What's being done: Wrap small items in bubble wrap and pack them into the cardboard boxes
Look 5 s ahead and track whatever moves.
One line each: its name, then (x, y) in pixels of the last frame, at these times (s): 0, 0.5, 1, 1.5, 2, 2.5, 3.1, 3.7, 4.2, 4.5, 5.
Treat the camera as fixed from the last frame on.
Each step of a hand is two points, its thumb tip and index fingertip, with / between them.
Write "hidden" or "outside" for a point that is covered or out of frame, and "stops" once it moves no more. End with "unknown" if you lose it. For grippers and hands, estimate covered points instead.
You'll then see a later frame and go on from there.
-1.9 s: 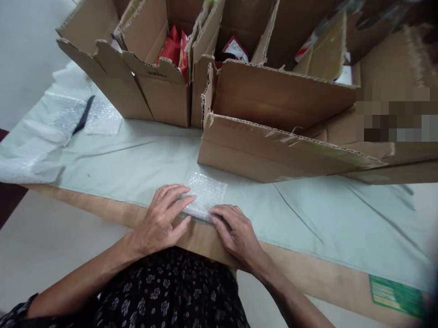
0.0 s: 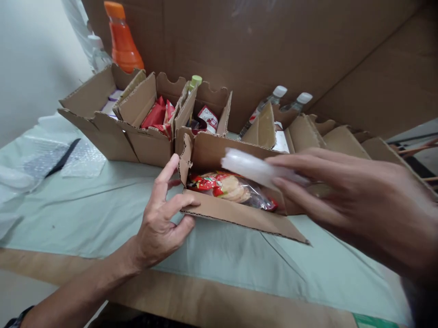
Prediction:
small bubble wrap piece: (195, 196) (201, 172) (205, 170) (140, 190) (149, 206) (150, 203) (159, 207) (189, 215) (197, 209) (211, 189) hidden
cardboard box with rice cracker bag: (236, 187) (236, 190) (235, 188) (161, 206) (180, 218) (177, 216) (195, 225) (218, 218) (228, 210) (238, 190) (252, 145)
left hand: (185, 208)/(197, 207) (188, 207)/(199, 203) (187, 204)/(170, 164) (142, 237)/(127, 208) (150, 258)/(134, 228) (149, 255)/(137, 231) (164, 258)/(152, 230) (198, 299)/(190, 254) (211, 296)/(210, 254) (227, 273)/(226, 231) (225, 225)/(227, 200)

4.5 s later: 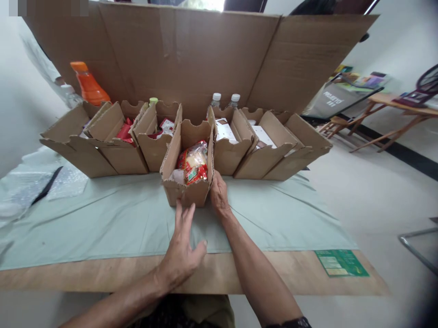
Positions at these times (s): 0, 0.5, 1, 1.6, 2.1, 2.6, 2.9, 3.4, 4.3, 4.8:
cardboard box with rice cracker bag: (190, 167) (191, 133) stops
cardboard box with dark red pouch: (157, 138) (157, 138) (157, 138) (150, 146) (201, 218) (196, 190) (195, 171) (201, 162) (193, 166) (196, 165)
bubble wrap sheet: outside outside outside outside outside outside outside outside outside (105, 241)
dark red and white pouch: (166, 128) (166, 128) (166, 128) (166, 128) (210, 212) (206, 186) (201, 165) (217, 158) stops
left hand: (201, 238)/(195, 204) (198, 204)/(198, 185) (163, 214)/(166, 210) (136, 203)/(138, 197) (128, 223)/(123, 203) (162, 211)/(160, 194) (164, 194)/(163, 182) (164, 198)/(161, 179) outside (55, 239)/(57, 239)
right hand: (212, 173)/(205, 168) (215, 174)/(209, 174) (168, 160)/(166, 141) (162, 157)/(159, 156) (260, 237)/(264, 212) (216, 216)/(222, 206) (211, 196)/(215, 193) (207, 195)/(216, 195) (205, 197)/(214, 194) unknown

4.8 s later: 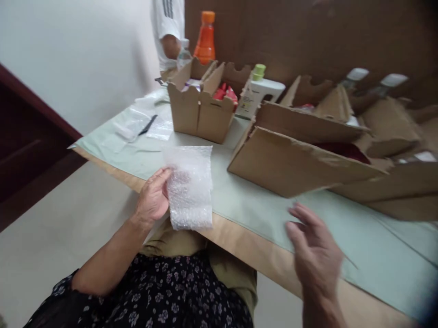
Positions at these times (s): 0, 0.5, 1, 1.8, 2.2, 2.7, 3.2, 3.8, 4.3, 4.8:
bubble wrap sheet: (190, 186) (224, 212) (237, 222) (239, 214) (241, 217) (240, 214) (238, 216) (252, 229) stops
left hand: (173, 167)/(170, 167) (214, 190)/(207, 185) (216, 178)/(218, 171) (229, 181)/(225, 182) (223, 185)/(223, 166) (227, 202)/(234, 191) (208, 245)/(224, 224) (223, 218)/(221, 218) (226, 200)/(220, 195) (230, 202)/(224, 198)

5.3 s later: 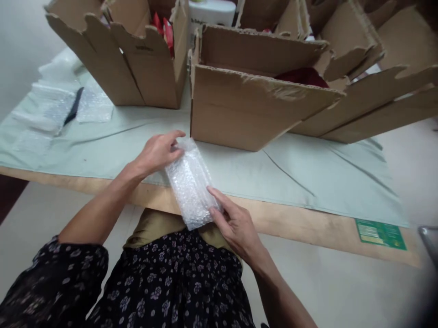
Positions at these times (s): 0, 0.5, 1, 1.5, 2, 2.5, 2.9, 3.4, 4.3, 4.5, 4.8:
bubble wrap sheet: (192, 184) (193, 179) (193, 173) (194, 176) (194, 171) (200, 200) (225, 194) (421, 18) (245, 112) (263, 98) (263, 98)
dark red and white pouch: (300, 77) (300, 77) (300, 77) (300, 77) (300, 77) (300, 77) (300, 77) (278, 87) (243, 102) (263, 87) (261, 91)
left hand: (180, 150)/(183, 137) (177, 216)/(191, 206) (181, 189)/(186, 178) (181, 197)/(190, 188) (178, 188)/(172, 168) (199, 200)/(191, 184) (211, 196)/(211, 171) (257, 58)/(263, 75) (236, 91)/(244, 99) (247, 49)/(263, 53) (201, 112)/(188, 84)
right hand: (211, 208)/(203, 189) (206, 207)/(200, 199) (204, 213)/(193, 201) (202, 194)/(194, 186) (203, 184)/(197, 176) (205, 212)/(207, 181) (237, 203)/(233, 189) (406, 50)/(436, 13) (265, 104)/(260, 113) (319, 72)/(305, 64) (306, 126)/(309, 112)

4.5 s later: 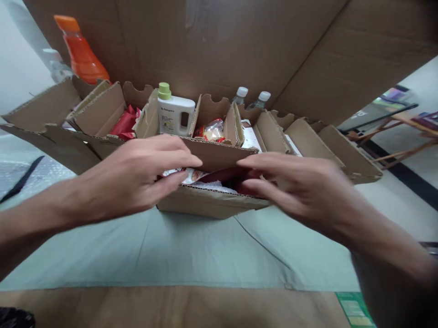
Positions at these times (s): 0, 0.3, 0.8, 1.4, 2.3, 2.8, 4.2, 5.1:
cardboard box with dark red pouch: (209, 182) (209, 182) (133, 252) (152, 219) (130, 197) (129, 193) (149, 127) (149, 127)
bubble wrap sheet: (214, 186) (214, 186) (159, 270) (171, 218) (162, 186) hidden (178, 119) (178, 119)
cardboard box with bright red bag: (116, 117) (116, 117) (116, 117) (116, 117) (116, 117) (116, 117) (116, 117) (171, 249)
dark red and white pouch: (212, 176) (212, 178) (150, 240) (157, 206) (139, 188) (137, 182) (169, 110) (169, 110)
left hand: (183, 176)/(199, 175) (155, 204)/(145, 171) (97, 316)/(89, 266) (127, 302)/(94, 263) (153, 292)/(133, 262) (156, 283)/(139, 252) (118, 248)/(128, 234) (103, 277)/(77, 236)
right hand: (247, 185)/(237, 174) (252, 217)/(253, 198) (195, 299)/(199, 256) (199, 221)/(200, 194) (181, 171)/(179, 154) (168, 176)/(167, 152) (135, 171)/(132, 148) (260, 285)/(258, 231)

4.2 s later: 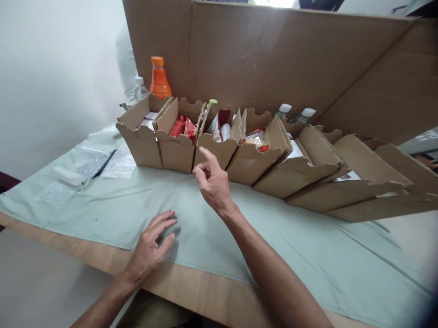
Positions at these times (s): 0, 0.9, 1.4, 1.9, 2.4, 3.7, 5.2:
cardboard box with bright red bag: (179, 137) (236, 241) (261, 193) stops
bubble wrap strip: (67, 178) (67, 178) (67, 178) (67, 178) (72, 174) (248, 277) (226, 249)
left hand: (172, 230)/(179, 221) (171, 246)/(153, 211) (209, 211)/(204, 180) (94, 198)/(90, 183) (65, 179)/(67, 170) (215, 256)/(195, 208) (185, 237)/(183, 212)
right hand: (197, 168)/(196, 149) (323, 280)/(314, 234) (265, 231)/(265, 220) (258, 235)/(262, 227) (257, 233)/(261, 226) (263, 282)/(254, 262) (265, 251)/(268, 240)

